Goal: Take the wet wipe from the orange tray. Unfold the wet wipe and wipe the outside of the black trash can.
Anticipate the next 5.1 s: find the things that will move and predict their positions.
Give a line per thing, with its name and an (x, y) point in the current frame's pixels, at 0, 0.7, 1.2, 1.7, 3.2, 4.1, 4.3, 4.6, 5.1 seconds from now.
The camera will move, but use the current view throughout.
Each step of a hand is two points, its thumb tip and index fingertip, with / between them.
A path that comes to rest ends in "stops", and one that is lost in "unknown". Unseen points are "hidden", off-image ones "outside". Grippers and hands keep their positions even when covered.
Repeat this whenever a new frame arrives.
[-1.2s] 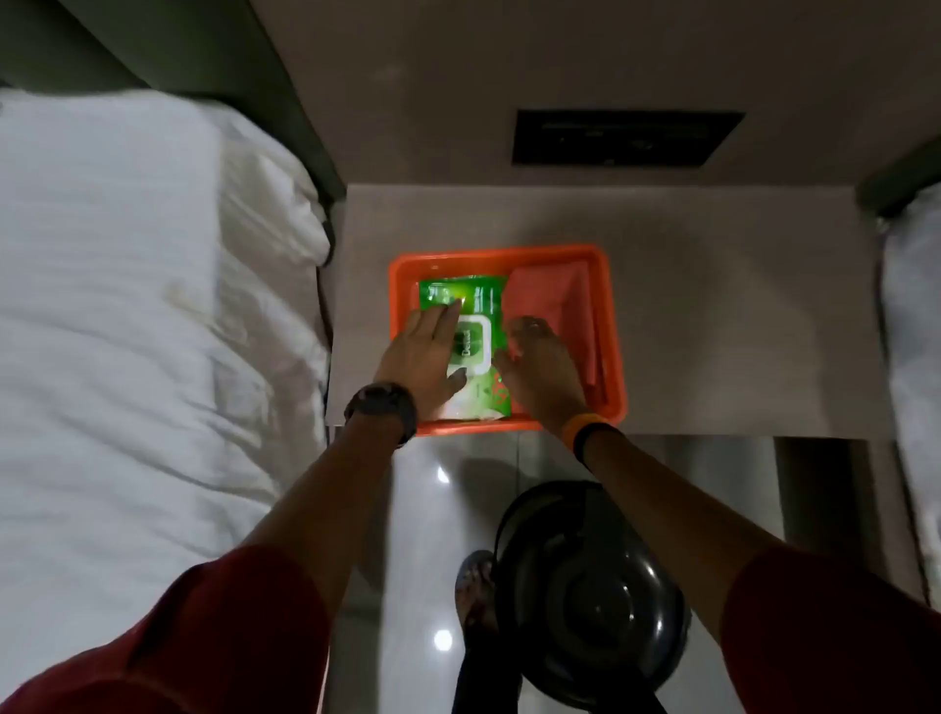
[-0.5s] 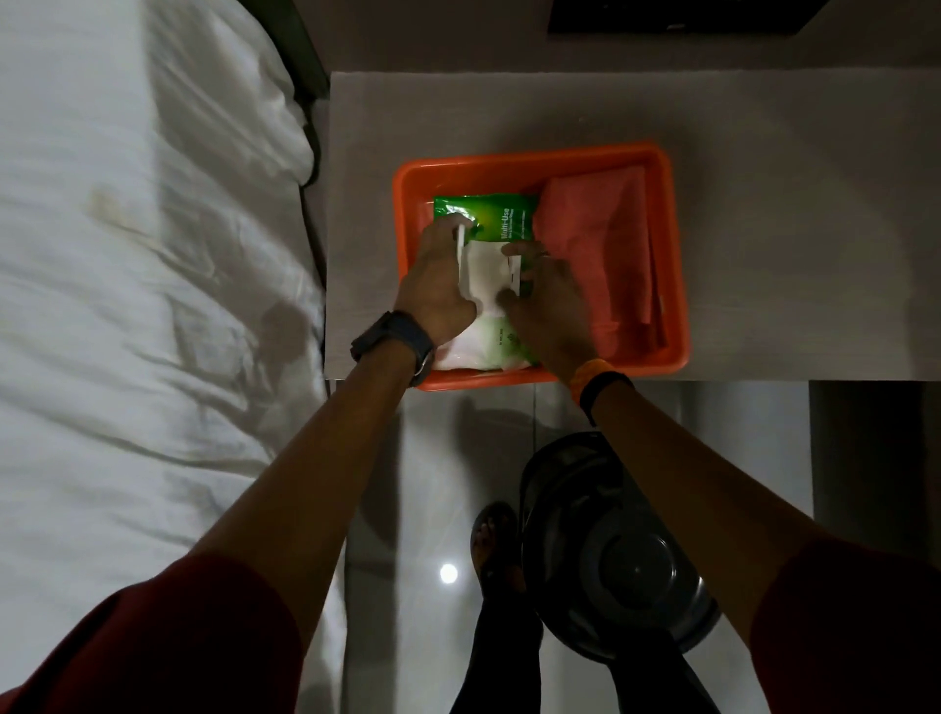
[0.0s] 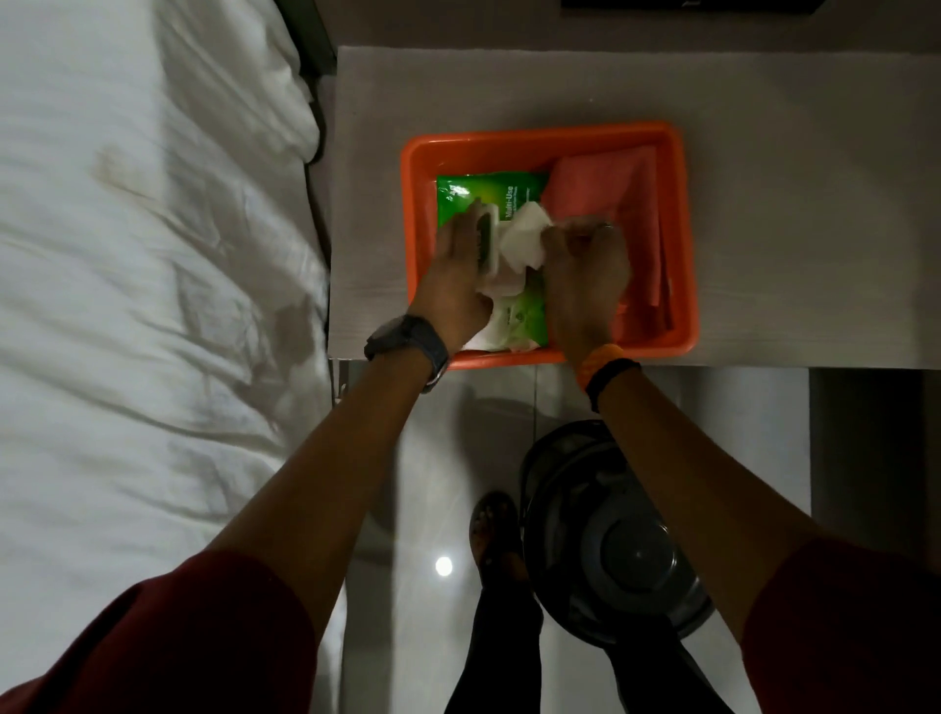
white wet wipe: (525, 236) (687, 346) (808, 430) (810, 470) (681, 535) (720, 472) (733, 469) (674, 451) (714, 498)
black pedal trash can: (620, 533) (620, 533) (620, 533) (620, 533) (616, 536) (634, 487) (636, 484) (635, 493) (640, 529)
green Dettol wipes pack: (490, 262) (468, 262) stops
left hand: (481, 297)/(475, 211) (697, 338)/(703, 309) (788, 432)/(787, 436) (748, 519)/(746, 475) (616, 506)/(633, 503) (695, 519)/(665, 512) (711, 529)/(680, 524) (714, 555)/(682, 548) (732, 525)/(706, 534)
right hand: (551, 239)/(555, 233) (735, 336)/(733, 332) (811, 433)/(819, 410) (837, 475)/(825, 472) (692, 568)/(675, 527) (704, 487)/(708, 464) (730, 477)/(727, 459) (695, 471)/(673, 442) (724, 530)/(714, 498)

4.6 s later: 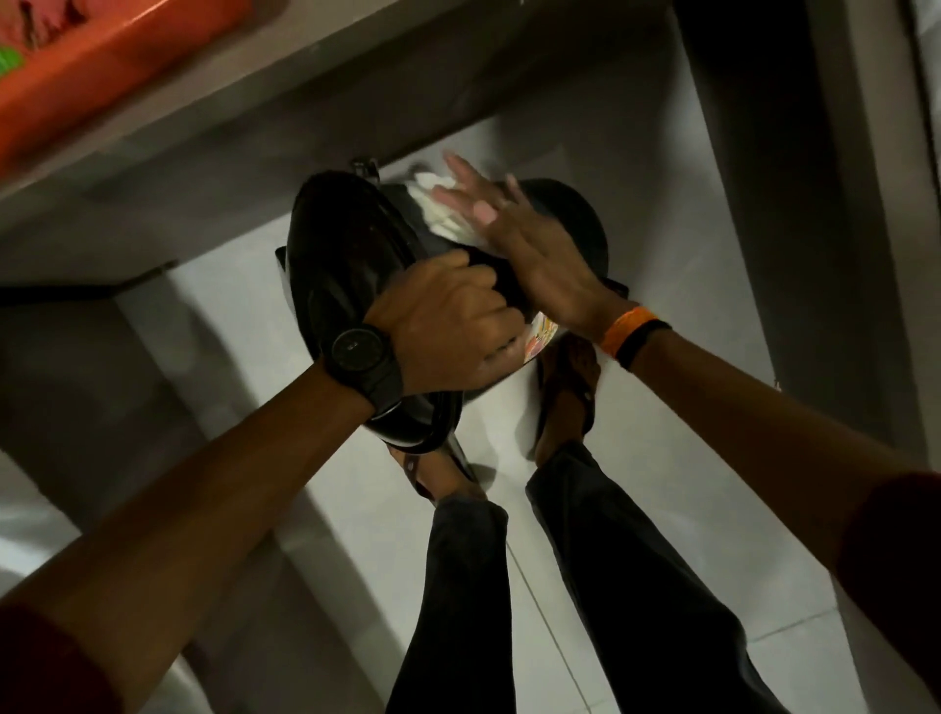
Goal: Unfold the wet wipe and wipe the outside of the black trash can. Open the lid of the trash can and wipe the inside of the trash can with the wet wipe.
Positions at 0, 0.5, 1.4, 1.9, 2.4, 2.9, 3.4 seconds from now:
white wet wipe: (444, 208) (538, 251) (494, 278) (498, 254) (560, 252) (591, 359) (611, 376)
black pedal trash can: (438, 294) (450, 336) (444, 280) (456, 265) (441, 247) (462, 266) (471, 293)
left hand: (525, 322)/(485, 334) (523, 268)/(485, 297) (469, 189)/(449, 253) (447, 151)/(429, 219) (560, 260)/(525, 278) (541, 394)/(539, 275) (457, 443)/(519, 369)
right hand: (476, 221)/(447, 198) (560, 287)/(545, 253) (469, 357)/(456, 291) (509, 318)/(493, 258) (542, 303)/(523, 284) (594, 357)/(589, 344) (603, 372)/(597, 367)

